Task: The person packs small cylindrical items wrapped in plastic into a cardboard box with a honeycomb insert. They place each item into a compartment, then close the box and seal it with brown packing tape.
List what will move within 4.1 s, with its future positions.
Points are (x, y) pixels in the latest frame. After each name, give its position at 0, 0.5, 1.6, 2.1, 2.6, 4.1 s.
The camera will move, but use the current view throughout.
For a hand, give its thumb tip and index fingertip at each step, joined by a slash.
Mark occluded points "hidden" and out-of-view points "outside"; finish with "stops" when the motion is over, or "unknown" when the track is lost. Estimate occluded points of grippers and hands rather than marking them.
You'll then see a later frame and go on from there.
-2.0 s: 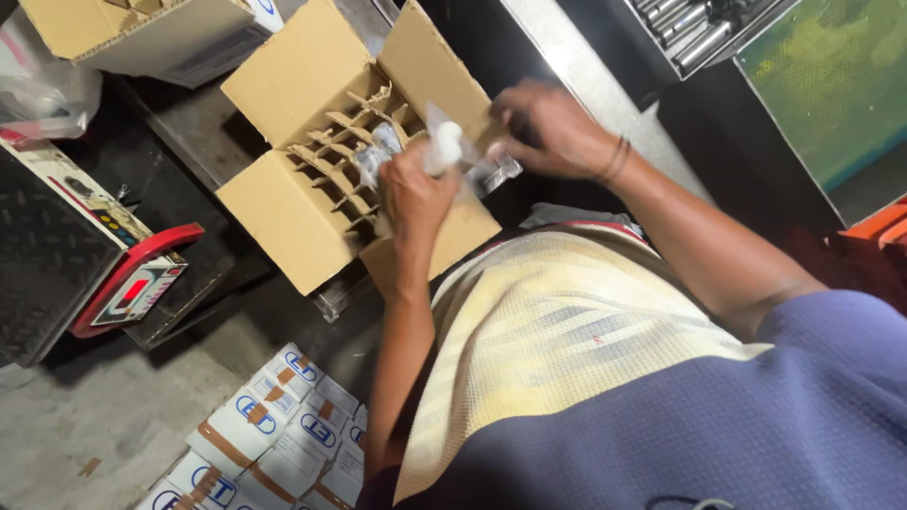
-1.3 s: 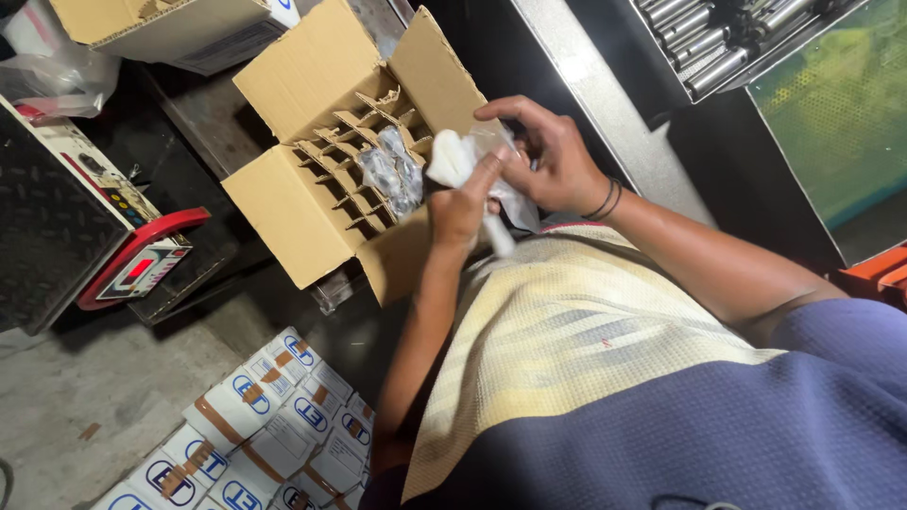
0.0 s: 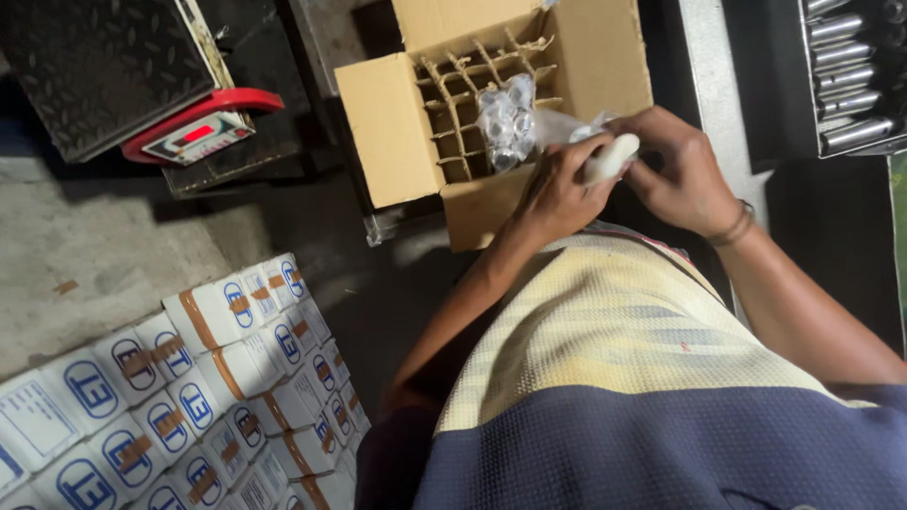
white bundle of plastic bags: (609, 159) (463, 202) (497, 168) (567, 117) (529, 134) (457, 225)
clear plastic bag: (567, 135) (471, 67) hidden (483, 83) stops
steel cylinder: (634, 89) (485, 67) hidden (483, 83) stops
clear plastic bag: hidden hidden hidden (578, 159) (559, 127) (496, 54)
left hand: (607, 163)/(606, 136) (468, 154)/(467, 170) (508, 129)/(524, 116) (590, 136)/(581, 131) (562, 137)/(531, 140) (461, 184)/(456, 191)
right hand: (623, 153)/(617, 125) (504, 73)/(511, 49) (562, 128)/(565, 128) (620, 161)/(624, 132) (834, 81)/(891, 26) (499, 56)/(505, 20)

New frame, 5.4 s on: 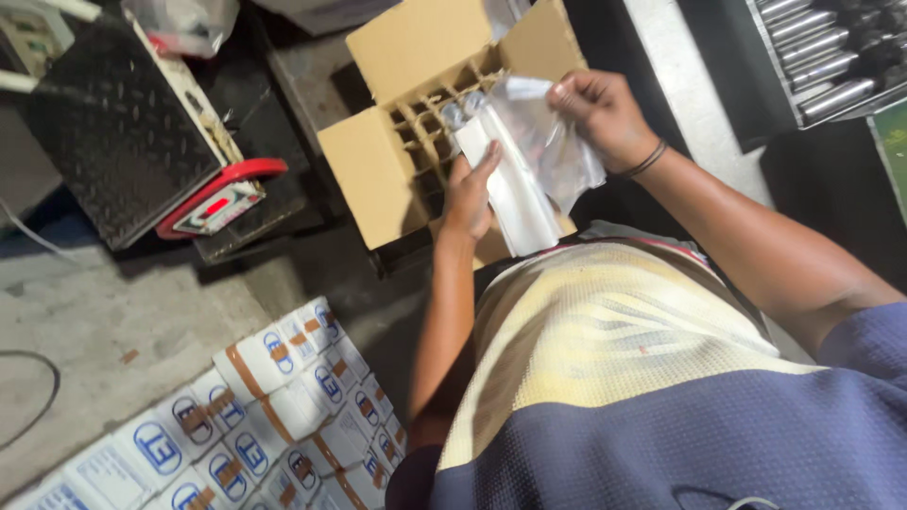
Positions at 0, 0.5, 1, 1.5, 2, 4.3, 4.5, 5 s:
white bundle of plastic bags: (506, 184) (528, 148) (496, 157) (511, 157) (544, 147) (497, 164) (508, 169) (511, 153)
clear plastic bag: (553, 139) (605, 183) (511, 155) (539, 137) (481, 152) hidden hidden hidden
clear plastic bag: hidden hidden hidden hidden hidden (512, 141) (522, 144) (542, 132)
left hand: (491, 152)/(499, 140) (560, 150)/(543, 130) (519, 148)/(506, 151) (534, 148)/(524, 146) (549, 156)/(546, 135) (519, 162)/(500, 163) (532, 162)/(515, 164) (537, 146)/(523, 141)
right hand: (562, 93)/(561, 107) (600, 146)/(590, 151) (721, 29)/outside unknown

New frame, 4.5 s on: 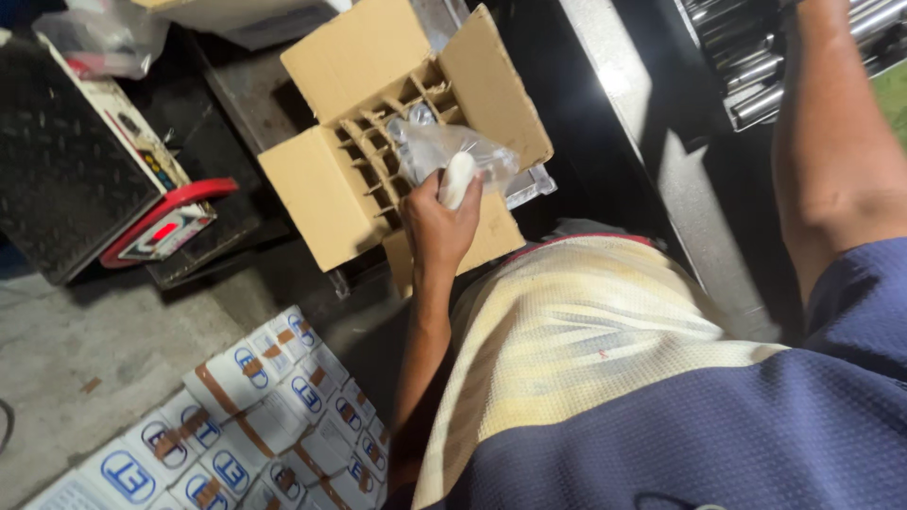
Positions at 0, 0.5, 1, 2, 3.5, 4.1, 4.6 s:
white bundle of plastic bags: (456, 180) (459, 163) (472, 181) (470, 211) (447, 172) (431, 213) (428, 238)
clear plastic bag: (468, 154) (487, 141) (508, 168) hidden hidden hidden hidden
steel cylinder: hidden (736, 55) (516, 168) hidden hidden hidden hidden
clear plastic bag: hidden hidden hidden (457, 173) (484, 160) (490, 197) (467, 124)
steel cylinder: hidden hidden hidden hidden hidden (501, 204) (467, 124)
left hand: (479, 173)/(464, 174) (482, 156)/(471, 150) (486, 154)/(500, 149) (438, 177)/(446, 163) (467, 164)/(459, 162) (437, 176)/(447, 191) (421, 214)/(429, 203)
right hand: (731, 15)/outside (766, 25)/(734, 29) (521, 144)/(502, 133) (472, 156)/(470, 152) unknown

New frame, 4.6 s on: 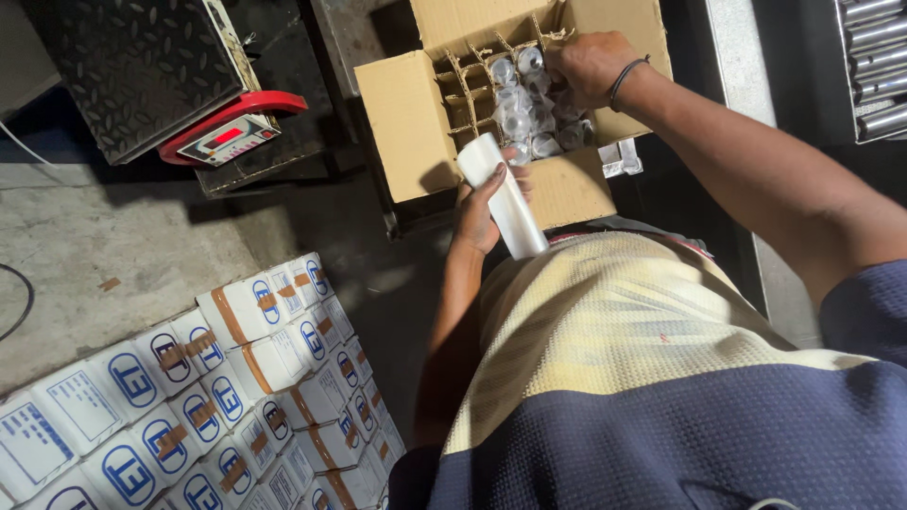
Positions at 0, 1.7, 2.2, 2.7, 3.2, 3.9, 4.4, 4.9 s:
white bundle of plastic bags: (502, 195) (535, 140) (539, 128) (551, 156) (527, 153) (506, 186) (520, 159) (518, 120)
clear plastic bag: hidden (585, 140) (588, 122) (600, 144) (566, 132) (562, 60) hidden hidden
steel cylinder: hidden hidden (819, 17) (618, 136) (569, 132) hidden hidden hidden
clear plastic bag: hidden hidden hidden hidden hidden hidden (596, 150) (474, 135)
left hand: (502, 168)/(510, 159) (574, 132)/(549, 146) (566, 127)/(553, 136) (589, 122)/(597, 133) (557, 141)/(560, 144) (500, 158)/(514, 147) (548, 129)/(549, 126) (556, 115)/(541, 111)

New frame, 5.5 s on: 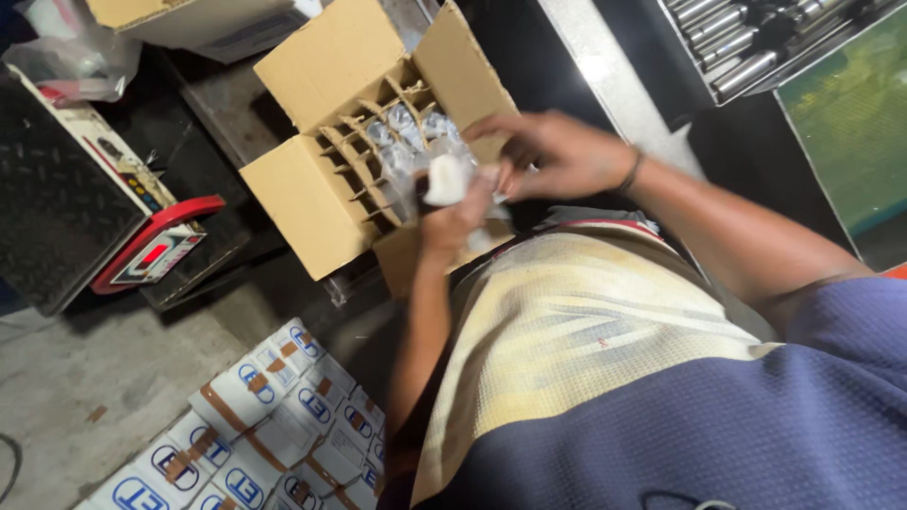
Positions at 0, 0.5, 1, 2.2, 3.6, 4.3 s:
white bundle of plastic bags: (449, 187) (364, 204) (423, 174) (414, 237) (437, 173) (466, 152)
clear plastic bag: (422, 177) (397, 174) (432, 158) (411, 76) (419, 100) (419, 100)
steel cylinder: hidden hidden hidden (421, 75) (419, 100) (419, 100)
clear plastic bag: hidden hidden hidden hidden (478, 155) (487, 134)
left hand: (474, 171)/(467, 173) (395, 192)/(384, 197) (442, 163)/(436, 163) (407, 205)/(413, 199) (463, 165)/(453, 166) (485, 151)/(475, 147)

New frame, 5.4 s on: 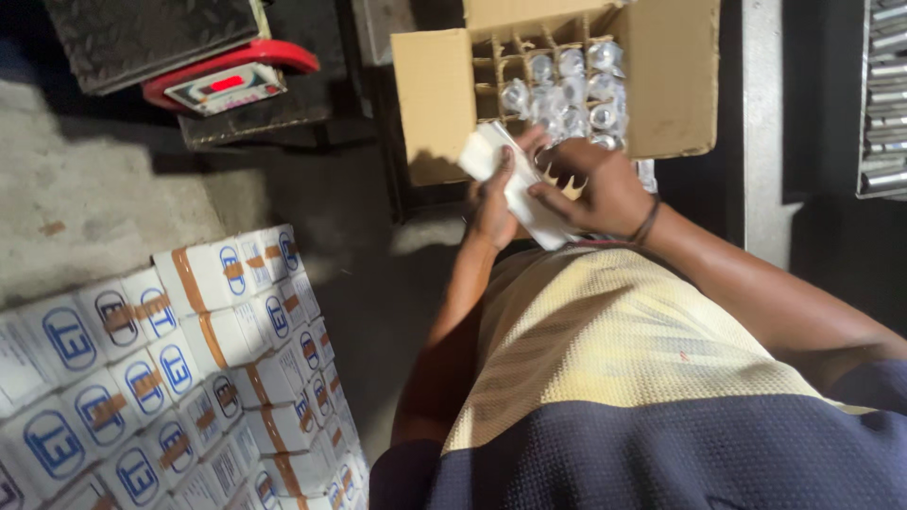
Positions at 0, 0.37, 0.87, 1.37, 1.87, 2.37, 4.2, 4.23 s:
white bundle of plastic bags: (516, 186) (587, 117) (557, 138) (576, 153) (603, 135) (521, 186) (598, 140) (602, 138)
clear plastic bag: hidden (614, 138) (600, 134) (629, 146) (645, 129) (614, 173) hidden hidden
steel cylinder: hidden hidden hidden hidden (732, 161) (636, 189) hidden hidden
steel cylinder: hidden hidden hidden hidden hidden hidden (902, 91) (879, 90)
left hand: (505, 157)/(529, 141) (605, 138)/(600, 132) (585, 141)/(564, 146) (608, 148)/(593, 149) (627, 139)/(614, 133) (538, 157)/(547, 150) (629, 140)/(611, 132) (630, 139)/(613, 129)
right hand: (563, 168)/(568, 158) (646, 155)/(655, 133) unknown

